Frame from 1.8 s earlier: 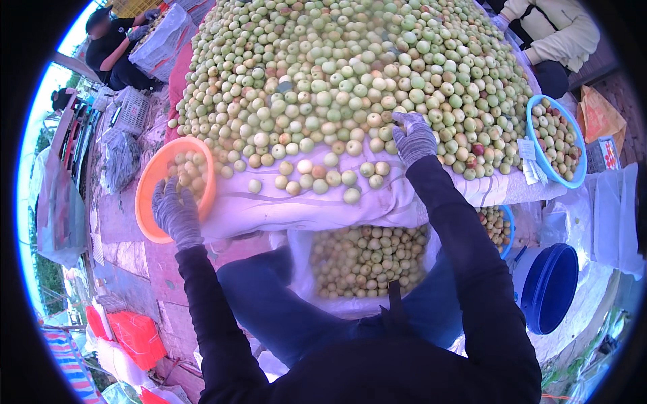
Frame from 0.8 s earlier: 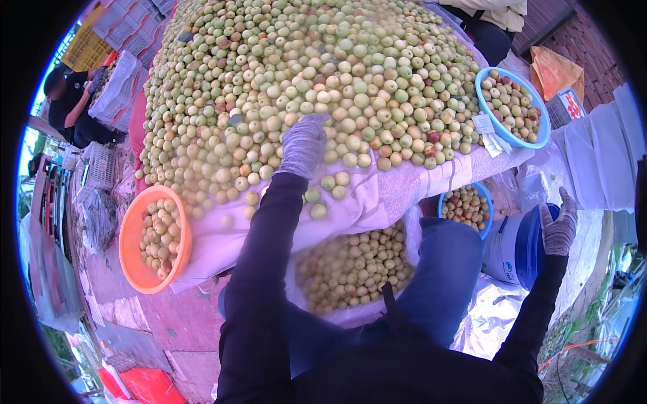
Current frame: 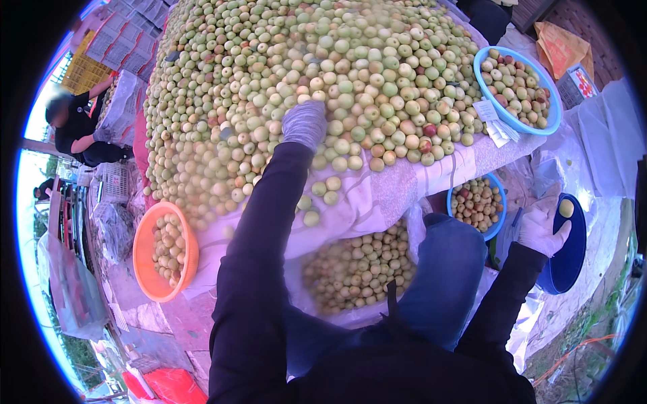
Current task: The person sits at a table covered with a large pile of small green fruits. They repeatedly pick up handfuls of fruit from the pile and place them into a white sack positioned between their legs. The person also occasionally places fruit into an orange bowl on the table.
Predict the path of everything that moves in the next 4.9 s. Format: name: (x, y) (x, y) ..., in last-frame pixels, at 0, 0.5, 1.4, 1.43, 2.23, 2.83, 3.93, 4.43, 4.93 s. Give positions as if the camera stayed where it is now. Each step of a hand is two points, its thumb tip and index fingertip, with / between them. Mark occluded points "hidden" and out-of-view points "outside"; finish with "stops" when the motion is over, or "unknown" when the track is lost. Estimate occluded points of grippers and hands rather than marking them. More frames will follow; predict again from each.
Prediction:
small yellow-green fruit: hidden hidden (227, 200) (212, 206) hidden hidden hidden hidden hidden
small pale fruit: hidden hidden (338, 130) (337, 131) (339, 195) (325, 199) (450, 161) hidden hidden
left hand: (321, 117)/(318, 110) (327, 127)/(321, 110) (239, 201)/(233, 181) (218, 207)/(212, 191) (168, 245)/(160, 242) (173, 225)/(175, 219) (236, 233)/(233, 221) (229, 220)/(226, 208) (239, 209)/(242, 196)
right hand: (564, 212)/(551, 181) (398, 141)/(389, 135) (336, 137)/(335, 122) (334, 136)/(334, 123) (340, 175)/(323, 186) (335, 179)/(315, 190) (451, 169)/(444, 156) (521, 162)/(524, 145) (368, 168)/(363, 153)

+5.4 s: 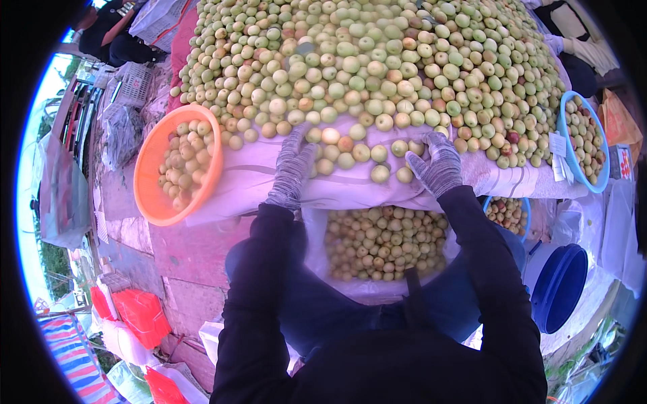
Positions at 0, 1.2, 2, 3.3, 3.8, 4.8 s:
left hand: (314, 144)/(308, 127) (373, 116)/(360, 87) (332, 177)/(330, 159) (305, 126)/(297, 111) (351, 154)/(347, 133) (312, 125)/(310, 114)
right hand: (407, 160)/(417, 138) (388, 118)/(396, 84) (434, 158)/(436, 146) (396, 135)/(403, 115) (406, 126)/(415, 110) (439, 156)/(430, 152)

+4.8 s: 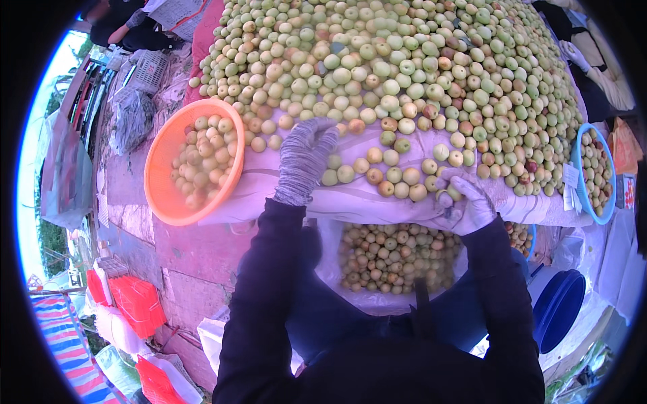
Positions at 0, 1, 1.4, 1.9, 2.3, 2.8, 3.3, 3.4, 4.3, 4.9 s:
small yellowish fruit: hidden hidden hidden hidden hidden hidden (323, 140) (264, 130) hidden hidden
left hand: (343, 137)/(342, 124) (328, 128)/(354, 110) (344, 151)/(347, 121) (197, 138)/(193, 133) (194, 145)/(187, 131) (314, 159)/(309, 139) (329, 147)/(318, 122) (272, 137)/(259, 117) (347, 167)/(337, 138) (314, 122)/(314, 109)
right hand: (464, 181)/(455, 175) (471, 157)/(467, 145) (464, 149)/(460, 140) (473, 149)/(468, 140) (486, 152)/(481, 143) (479, 163)/(477, 153) (477, 162)/(474, 151) (478, 161)/(475, 150) (473, 160)/(470, 149) (451, 168)/(443, 155)

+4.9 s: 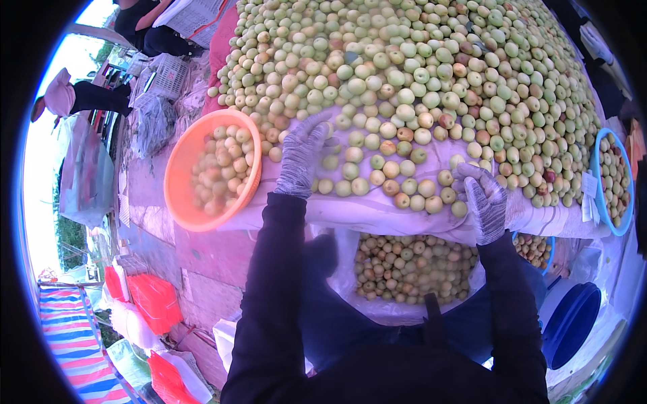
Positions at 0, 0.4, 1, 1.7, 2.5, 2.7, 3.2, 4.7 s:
handful of green fruits: hidden hidden (444, 235) (461, 196) (420, 254) hidden hidden hidden
left hand: (330, 133)/(330, 119) (374, 170)/(373, 141) (401, 186)/(396, 166) (432, 171)/(432, 151) (414, 288)/(427, 259) (390, 289)/(407, 266) (386, 254)/(390, 223) (431, 204)/(414, 161)
right hand: (467, 179)/(459, 166) (445, 198)/(434, 184) (447, 219)/(431, 220) (474, 185)/(454, 175) (420, 256)/(421, 239) (413, 263)/(412, 246) (435, 256)/(433, 241) (446, 216)/(444, 196)

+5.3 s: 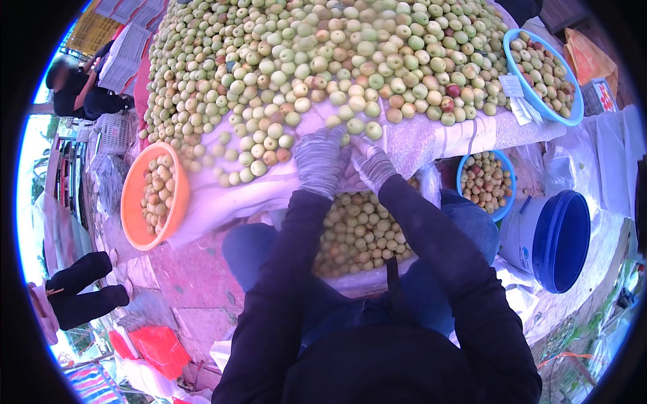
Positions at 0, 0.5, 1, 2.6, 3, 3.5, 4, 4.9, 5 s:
small yellowish fruit: hidden hidden hidden (409, 159) (578, 203) hidden hidden hidden hidden
handful of yellowish fruits: hidden hidden hidden hidden hidden (397, 137) (395, 152) (411, 192) hidden
small pale green fruit: hidden hidden hidden hidden (340, 129) (340, 129) (340, 129) (311, 133) (283, 144)
left hand: (348, 153)/(338, 132) (347, 183)/(342, 167) (350, 158)/(348, 148) (378, 142)/(373, 116) (328, 85)/(328, 72) (368, 87)/(369, 71) (334, 77)/(329, 61) (312, 145)/(304, 117) (284, 152)/(276, 129)
right hand: (353, 157)/(348, 145) (363, 165)/(361, 165) (363, 151)/(350, 158) (429, 145)/(407, 141) (539, 157)/(520, 129) (393, 130)/(389, 120) (403, 124)/(382, 133) (409, 203)/(414, 190) (378, 218)/(383, 202)

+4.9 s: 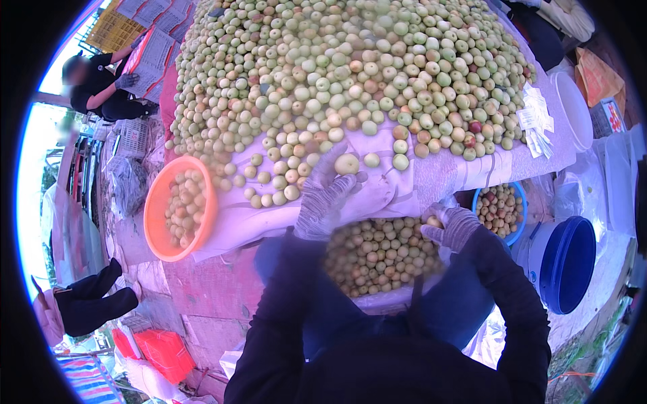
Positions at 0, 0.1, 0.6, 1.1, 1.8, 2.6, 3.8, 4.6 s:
small pale green fruit: (347, 165) (320, 172) hidden hidden hidden hidden hidden hidden
left hand: (349, 177)/(341, 148) (322, 181)/(313, 158) (187, 214)/(174, 205) (336, 165)/(317, 138) (309, 175)/(297, 158) (293, 204)/(281, 189) (334, 190)/(324, 174) (334, 163)/(337, 155)
right hand: (430, 232)/(435, 219) (400, 244)/(405, 228) (368, 236)/(366, 219) (354, 194)/(349, 190) (356, 184)/(344, 187) (334, 219)/(326, 216) (347, 185)/(340, 175) (364, 173)/(352, 173)

